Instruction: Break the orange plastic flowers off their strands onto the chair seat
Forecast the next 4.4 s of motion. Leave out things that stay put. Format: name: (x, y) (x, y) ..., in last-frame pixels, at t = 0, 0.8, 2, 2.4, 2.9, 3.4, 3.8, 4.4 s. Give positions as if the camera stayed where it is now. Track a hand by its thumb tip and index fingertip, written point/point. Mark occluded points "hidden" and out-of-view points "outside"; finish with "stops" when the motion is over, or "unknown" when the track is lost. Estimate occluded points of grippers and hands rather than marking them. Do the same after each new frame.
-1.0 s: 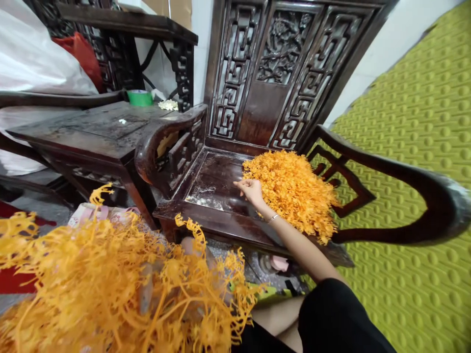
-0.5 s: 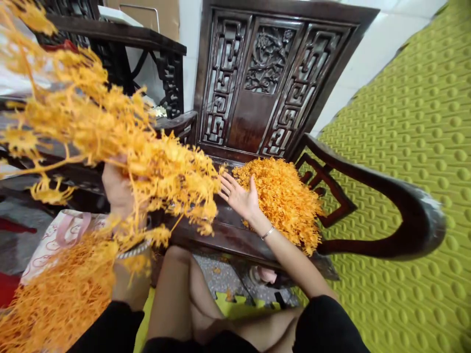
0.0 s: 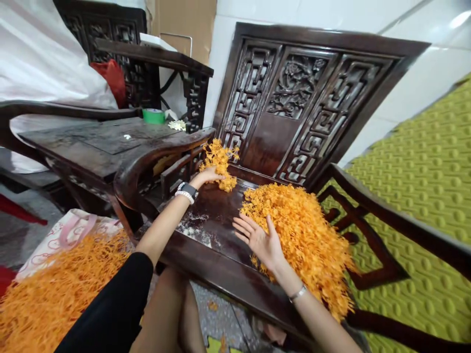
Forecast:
right hand: (266, 213)/(239, 214) (214, 211)/(215, 203) (187, 234)/(183, 199) (202, 203)/(192, 205) (172, 223)/(174, 221) (170, 208)/(168, 212) (178, 206)/(184, 209) (183, 205)/(188, 205)

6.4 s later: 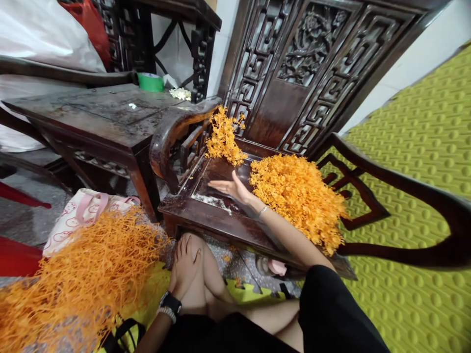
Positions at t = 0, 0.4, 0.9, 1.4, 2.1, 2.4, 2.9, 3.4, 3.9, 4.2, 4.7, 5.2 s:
left hand: (197, 250)/(190, 236) (197, 250)/(190, 236) (197, 249)/(189, 236) (198, 249)/(190, 235) (233, 208)/(221, 190) (226, 202)/(221, 186) (200, 198)/(192, 183) (200, 199)/(191, 184) (200, 200)/(191, 184) (201, 200)/(191, 184) (241, 207)/(236, 184) (214, 175)/(228, 162)
right hand: (233, 171)/(208, 185) (232, 181)/(210, 193) (229, 181)/(216, 181) (217, 174)/(201, 174) (228, 159)/(206, 157) (238, 155)/(215, 151) (224, 220)/(219, 185) (224, 215)/(217, 181) (231, 216)/(221, 178) (223, 197)/(220, 171) (236, 164)/(217, 162) (227, 201)/(219, 170)

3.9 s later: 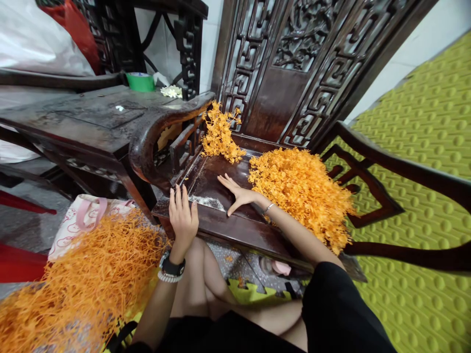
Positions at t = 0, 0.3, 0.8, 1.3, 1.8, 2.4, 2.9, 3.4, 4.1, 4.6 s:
single orange plastic flower strand: hidden hidden hidden hidden hidden hidden hidden (309, 129) (243, 341) (249, 325)
left hand: (194, 202)/(184, 186) (195, 202)/(184, 186) (235, 208)/(229, 184) (202, 176)/(220, 161) (204, 224)/(221, 220) (230, 168)/(221, 148) unknown
right hand: (228, 216)/(217, 177) (217, 198)/(216, 170) (230, 162)/(210, 161) (217, 204)/(209, 170) (228, 156)/(236, 144) (226, 151)/(229, 146) (227, 139)/(231, 153) (313, 157)/(305, 161) (263, 339)/(246, 317) (244, 338)/(237, 294)

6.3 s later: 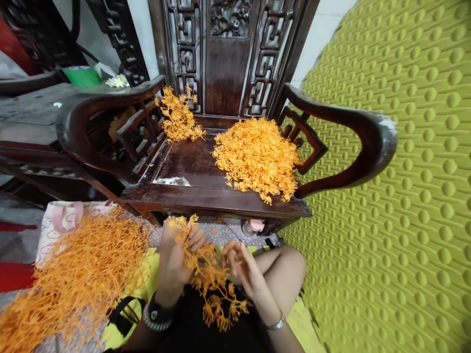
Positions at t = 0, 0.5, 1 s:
single orange plastic flower strand: (208, 275) (188, 250) (203, 260)
left hand: (195, 222)/(188, 240) (174, 215)/(175, 228) (208, 244)/(210, 240)
right hand: (240, 241)/(226, 257) (204, 263)/(208, 234) (213, 252)/(223, 268)

